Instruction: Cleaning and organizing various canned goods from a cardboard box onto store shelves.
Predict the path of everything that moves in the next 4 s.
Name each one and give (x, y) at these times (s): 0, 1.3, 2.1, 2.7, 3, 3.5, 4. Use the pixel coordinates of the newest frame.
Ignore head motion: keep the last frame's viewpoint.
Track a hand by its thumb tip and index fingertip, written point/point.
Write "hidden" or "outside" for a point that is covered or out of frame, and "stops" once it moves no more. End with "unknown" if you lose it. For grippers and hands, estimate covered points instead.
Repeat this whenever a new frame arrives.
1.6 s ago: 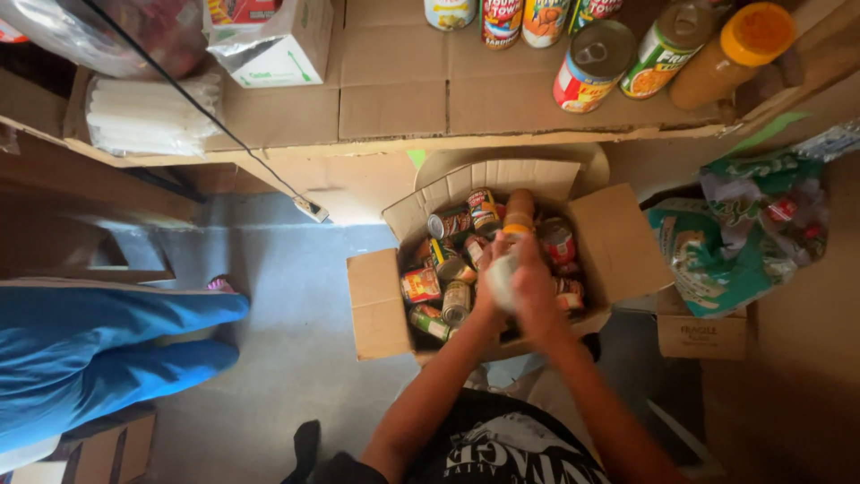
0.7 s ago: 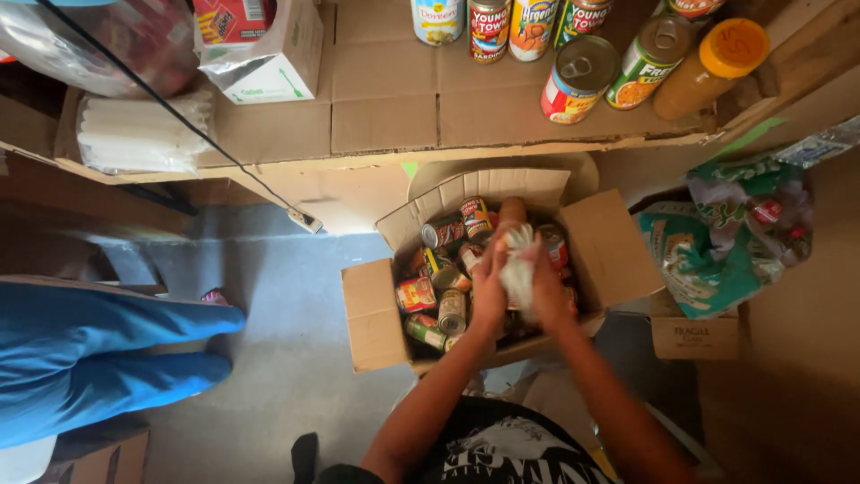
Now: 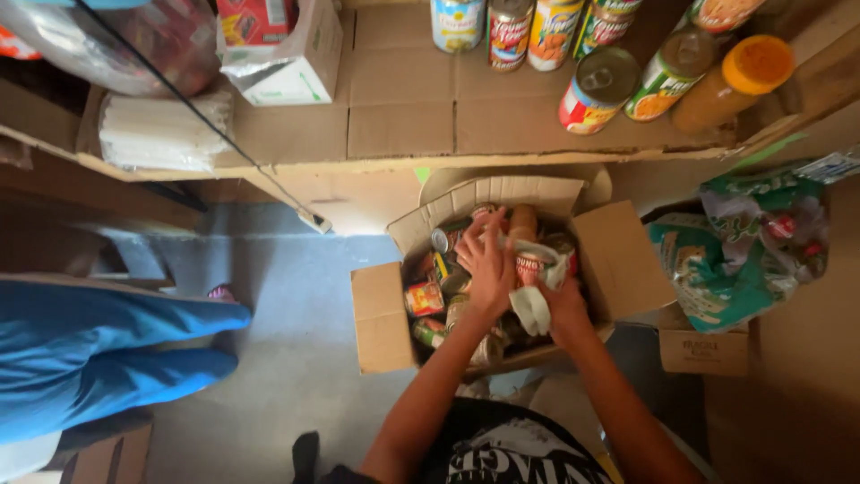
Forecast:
white cleaning cloth: (533, 298) (543, 297) (515, 313) (545, 323) (526, 276) (507, 287) (555, 277)
red Young's Town sardine can: (529, 269) (531, 270) (498, 259) (494, 267) (506, 271) (506, 254) (529, 249)
left hand: (514, 246)/(497, 212) (525, 264)/(527, 244) (474, 247)/(490, 241) (482, 238)/(494, 244) (494, 250)/(516, 254) (489, 231)/(512, 240) (545, 268)/(537, 226)
right hand: (546, 264)/(531, 257) (558, 264)/(547, 264) (517, 315)/(507, 278) (555, 309)/(559, 286) (533, 289)/(535, 265) (510, 298)/(500, 273) (547, 272)/(550, 251)

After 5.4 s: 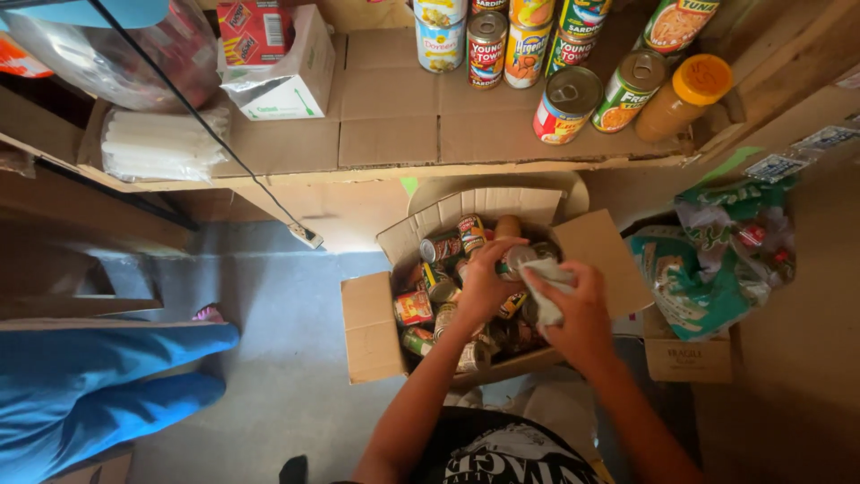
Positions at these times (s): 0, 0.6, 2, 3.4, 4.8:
white cleaning cloth: (548, 289) (528, 305) (540, 319) (564, 303) (478, 371)
red Young's Town sardine can: (515, 262) (505, 261) (517, 260) (514, 280) (498, 195)
left hand: (526, 283)/(525, 241) (503, 250)/(519, 251) (519, 267)/(501, 239) (501, 265)/(504, 249) (471, 153)/(491, 126)
right hand: (545, 325)/(528, 271) (529, 314)/(521, 275) (541, 301)/(529, 293) (544, 297)/(541, 276) (500, 204)/(518, 131)

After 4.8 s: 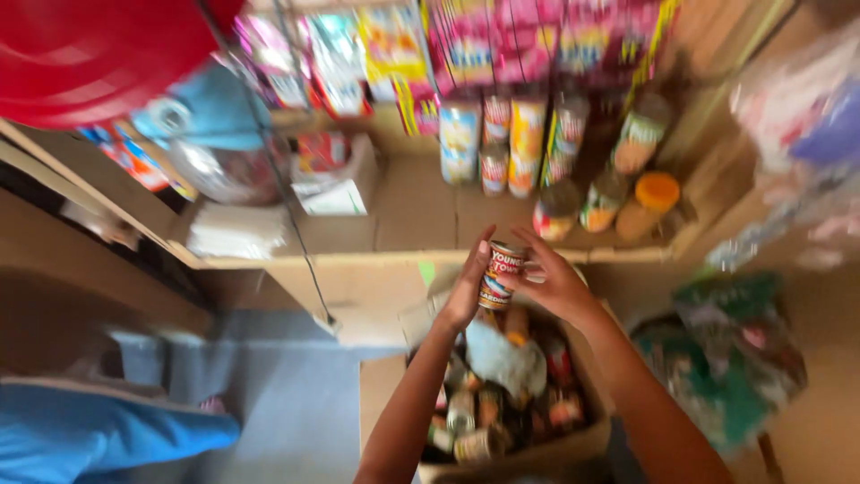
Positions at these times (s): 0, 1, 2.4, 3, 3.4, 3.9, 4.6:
white cleaning cloth: (505, 359) (505, 359) (570, 358) (600, 352) (605, 382) (595, 383) (583, 342)
red Young's Town sardine can: (501, 276) (483, 129) hidden hidden hidden hidden hidden
left hand: (479, 242)/(494, 226) (492, 214)/(474, 165) (483, 381)/(479, 370) (498, 380)/(496, 374) (578, 402)/(576, 403) (587, 396)/(567, 370) (512, 360)/(518, 360)
right hand: (502, 281)/(514, 227) (487, 132)/(491, 106) (604, 357)/(610, 359) (635, 352)/(642, 347) (618, 403)/(611, 385) (615, 385)/(599, 378) (597, 358)/(590, 345)

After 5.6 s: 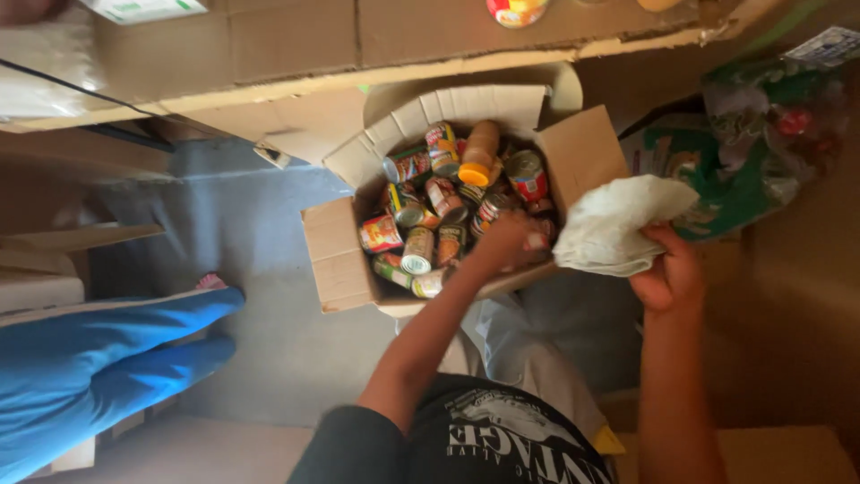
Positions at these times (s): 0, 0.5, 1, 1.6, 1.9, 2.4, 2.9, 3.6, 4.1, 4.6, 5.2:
white cleaning cloth: (618, 223) (604, 213) (626, 204) (483, 221) (496, 196) (518, 175) (500, 167) (490, 196) (470, 206) (505, 196) (457, 232)
green Young's Town sardine can: hidden hidden (535, 211) hidden hidden hidden hidden (488, 239) (478, 241) (460, 247) (452, 222)
left hand: (532, 255)/(539, 228) (529, 231)/(544, 205) (550, 223)/(545, 179) (467, 218)/(494, 201) (496, 212)/(510, 204) (486, 179)/(501, 162) (494, 201)/(504, 186) (465, 204)/(488, 196) (452, 196)/(477, 190) (418, 187)/(462, 170) (443, 214)/(425, 153)
right hand: (651, 226)/(650, 196) (633, 219)/(630, 186) (672, 217)/(678, 180) (464, 240)/(465, 201) (514, 182)/(525, 151) (526, 186)/(527, 163) (514, 183)/(524, 151) (490, 187)/(488, 201) (491, 195)/(476, 194) (493, 220)/(481, 185) (460, 212)/(452, 178)

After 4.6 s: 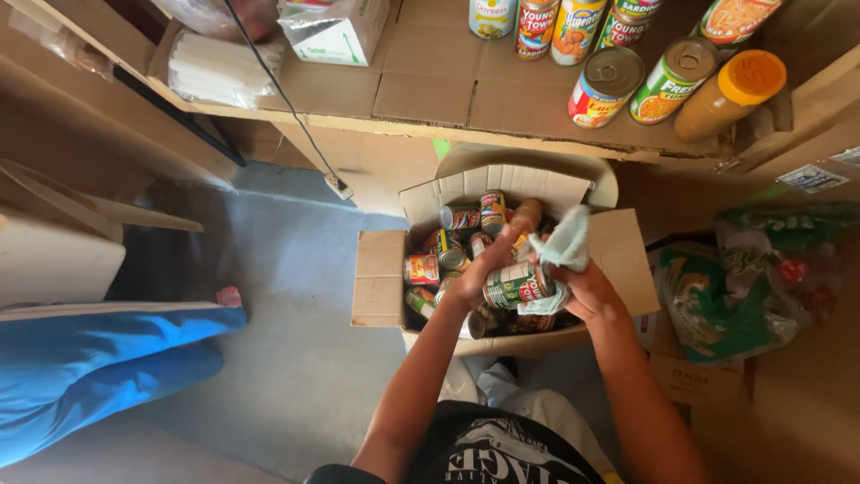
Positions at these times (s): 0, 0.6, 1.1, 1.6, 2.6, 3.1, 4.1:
white cleaning cloth: (564, 250) (525, 267) (541, 253) (519, 268) (529, 296) (510, 301) (516, 294)
green Young's Town sardine can: (517, 285) (521, 258) (519, 248) (503, 233) (495, 262) (488, 262) (494, 253)
left hand: (498, 225)/(530, 224) (517, 248)/(508, 202) (490, 224)/(501, 217) (498, 223)/(510, 220) (482, 236)/(512, 249) (470, 240)/(497, 246) (485, 238)/(496, 235)
right hand: (553, 266)/(543, 240) (534, 248)/(530, 223) (545, 238)/(561, 202) (518, 273)/(514, 245) (526, 291)/(528, 272) (503, 299)/(521, 281) (514, 289)/(522, 280)

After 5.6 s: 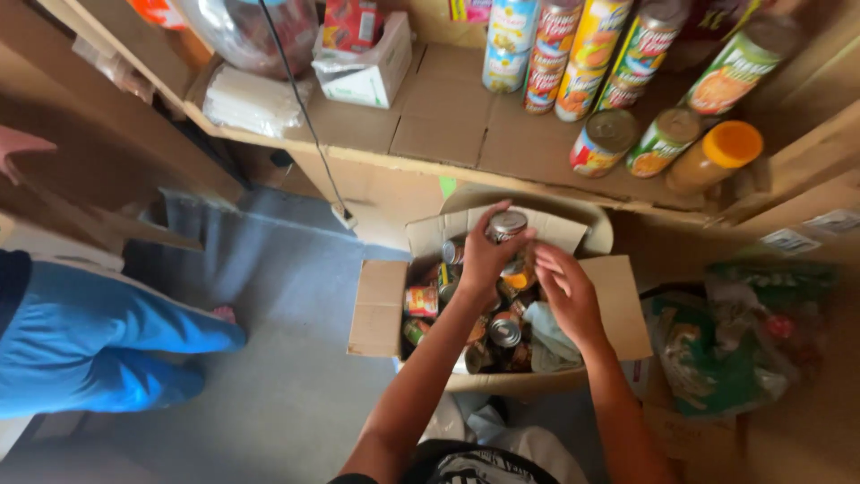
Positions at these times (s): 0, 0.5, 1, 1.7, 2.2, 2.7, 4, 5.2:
white cleaning cloth: (551, 339) (551, 339) (551, 339) (551, 332) (549, 333) (540, 331) (521, 315) (538, 336)
green Young's Town sardine can: (507, 229) (553, 110) (555, 111) (555, 130) stops
small red-orange can: (504, 331) (504, 331) (504, 331) (504, 331) (504, 331) (510, 332) (496, 289) (495, 304)
left hand: (529, 233)/(511, 207) (573, 129)/(543, 84) (570, 137)/(536, 98) (525, 340)/(530, 315) (526, 350)/(532, 327) (508, 358)/(517, 332) (517, 304)/(496, 282) (504, 316)/(493, 298)
right hand: (540, 270)/(538, 248) (533, 190)/(541, 149) (536, 204)/(528, 178) (560, 346)/(550, 333) (553, 352)/(564, 326) (536, 363)/(539, 346) (529, 347)/(521, 316) (551, 383)/(552, 354)

